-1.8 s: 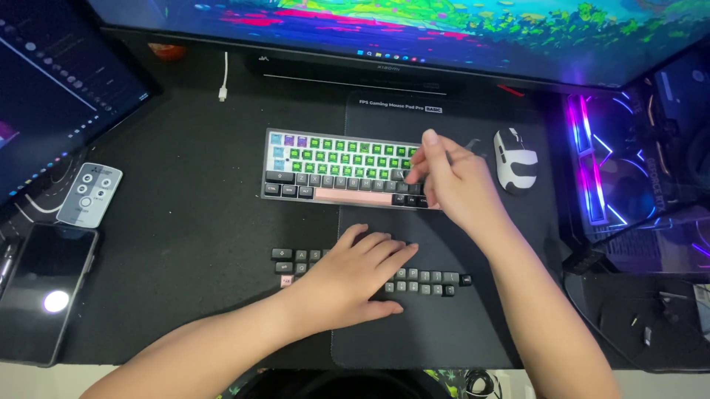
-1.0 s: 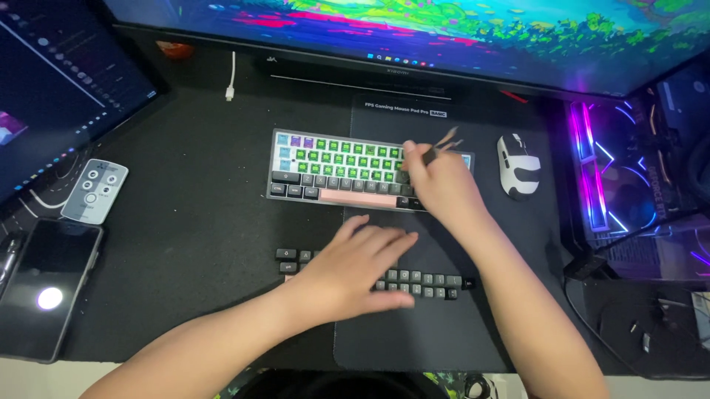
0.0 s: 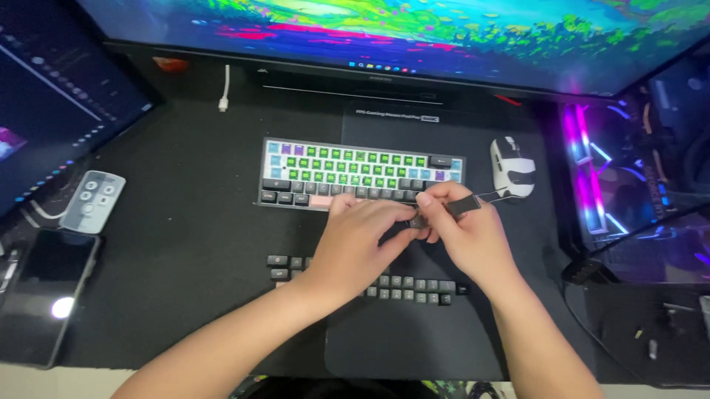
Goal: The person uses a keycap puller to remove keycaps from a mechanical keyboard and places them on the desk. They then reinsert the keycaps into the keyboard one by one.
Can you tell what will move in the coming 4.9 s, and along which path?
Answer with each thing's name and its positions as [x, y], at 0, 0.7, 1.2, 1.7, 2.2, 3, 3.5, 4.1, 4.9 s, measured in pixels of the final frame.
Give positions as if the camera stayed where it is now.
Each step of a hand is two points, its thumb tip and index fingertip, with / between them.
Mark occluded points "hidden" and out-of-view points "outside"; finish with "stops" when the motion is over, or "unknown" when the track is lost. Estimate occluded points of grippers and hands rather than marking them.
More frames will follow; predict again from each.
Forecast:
black wire keycap puller: [461, 205] [453, 206] [456, 203] [469, 182] [442, 184] [445, 208] [443, 206] [455, 198] [459, 197]
grey keycap: [417, 222] hidden hidden hidden [396, 269] stops
grey keycap: [404, 183] [404, 183] [404, 183] [404, 183] [404, 183] [402, 218] [401, 221] hidden hidden
left hand: [416, 233]/[416, 217] [398, 269]/[398, 257] [398, 260]/[400, 256] [395, 265]/[398, 263] [399, 247]/[398, 241] [402, 229]/[404, 203] [399, 229]/[402, 211] [412, 269]/[411, 257] [416, 265]/[409, 263]
right hand: [426, 197]/[422, 206] [423, 199]/[418, 203] [424, 195]/[421, 200] [495, 166]/[454, 174] [418, 173]/[415, 181] [413, 201]/[415, 227] [416, 211]/[414, 216] [420, 189]/[420, 199] [427, 183]/[425, 197]

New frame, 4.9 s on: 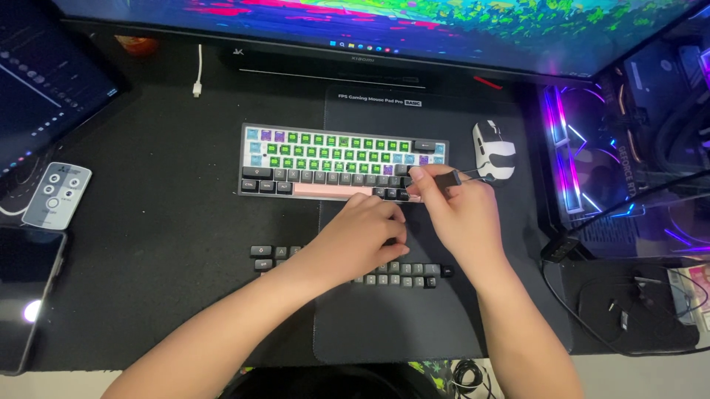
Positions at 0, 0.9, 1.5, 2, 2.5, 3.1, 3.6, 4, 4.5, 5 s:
black wire keycap puller: [445, 180] [448, 169] [435, 151] [443, 176] [448, 177] [501, 161] [498, 160] [496, 161] [492, 162] [498, 158]
grey keycap: [401, 170] [401, 170] [402, 172] [399, 196] [402, 194] [405, 246] hidden hidden hidden hidden
left hand: [404, 250]/[397, 247] [399, 247]/[394, 248] [394, 206]/[398, 190] [400, 208]/[402, 183] [403, 204]/[403, 185] [420, 249]/[415, 240] [410, 249]/[408, 249] [414, 248]/[406, 245] [410, 246]/[406, 248] [409, 249]/[402, 254]
right hand: [414, 166]/[412, 181] [424, 153]/[419, 164] [412, 144]/[409, 175] [414, 169]/[407, 204] [412, 174]/[405, 190] [460, 155]/[450, 170] [459, 154]/[449, 170] [457, 154]/[447, 169] [453, 156]/[443, 170] [468, 145]/[449, 164]

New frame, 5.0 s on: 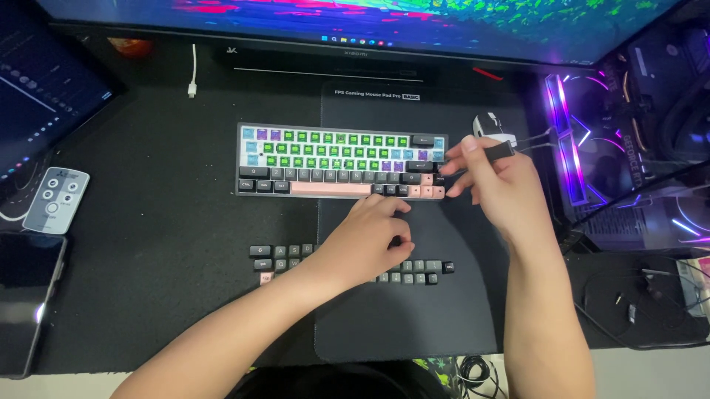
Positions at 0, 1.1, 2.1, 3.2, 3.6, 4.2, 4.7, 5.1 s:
black wire keycap puller: [497, 151] [487, 149] [490, 144] [509, 148] [506, 149] [501, 150] [503, 152] [513, 150]
left hand: [408, 246]/[402, 251] [398, 223]/[401, 216] [436, 186]/[438, 154] [440, 223]/[437, 212] [430, 247]/[423, 238] [424, 239]/[417, 244] [420, 244]/[410, 251] [421, 243]/[416, 247]
right hand: [466, 139]/[447, 159] [464, 135]/[459, 153] [455, 139]/[454, 177] [472, 143]/[465, 149] [475, 136]/[462, 147] [474, 137]/[462, 149] [482, 131]/[463, 147] [501, 121]/[472, 141]

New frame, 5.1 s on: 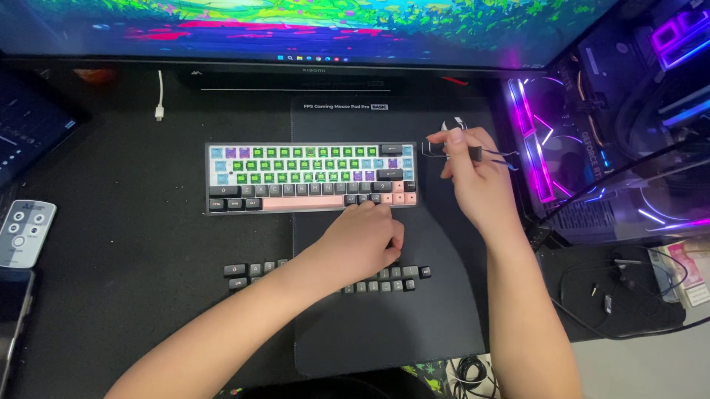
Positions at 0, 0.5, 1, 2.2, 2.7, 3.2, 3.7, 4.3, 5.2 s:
black wire keycap puller: [473, 154] [461, 157] [327, 186] [303, 196] [331, 210] [348, 199] [343, 201] [341, 203] [335, 194]
grey keycap: [246, 191] [246, 191] [246, 191] [269, 212] [270, 219] hidden hidden hidden [252, 257]
left hand: [395, 250]/[391, 254] [376, 233]/[387, 230] [178, 171]/[190, 158] [267, 226]/[269, 194] [258, 228]/[269, 212] [244, 241]/[253, 232] [243, 244]/[245, 246] [244, 249]/[248, 248] [244, 229]/[249, 223]
right hand: [458, 128]/[435, 147] [443, 138]/[425, 148] [302, 184]/[290, 185] [265, 187]/[266, 213] [296, 200]/[295, 207] [313, 186]/[310, 199] [311, 187]/[309, 202] [309, 188]/[307, 202] [305, 174]/[297, 175]

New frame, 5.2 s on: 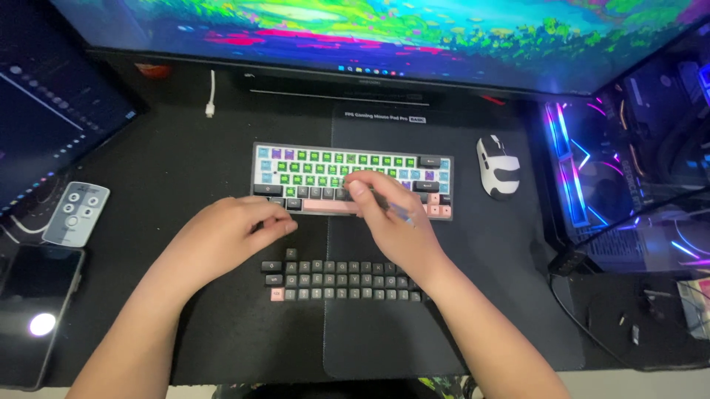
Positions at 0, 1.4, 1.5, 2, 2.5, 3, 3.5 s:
black wire keycap puller: [380, 199] [366, 214] [371, 216] [384, 208] [407, 198] [402, 199] [400, 199]
grey keycap: [303, 192] [327, 221] [330, 224] [319, 226] [314, 234] [310, 242] [306, 249]
left hand: [288, 226]/[290, 221] [319, 230]/[320, 215] [324, 233]/[324, 219] [311, 237]/[316, 227] [307, 252]/[311, 241] [304, 251]/[309, 248] [298, 248]/[297, 244]
right hand: [355, 178]/[343, 178] [332, 204]/[329, 195] [337, 209]/[334, 199] [351, 194]/[344, 198] [372, 180]/[365, 183] [368, 181]/[359, 186] [370, 187]/[360, 183]

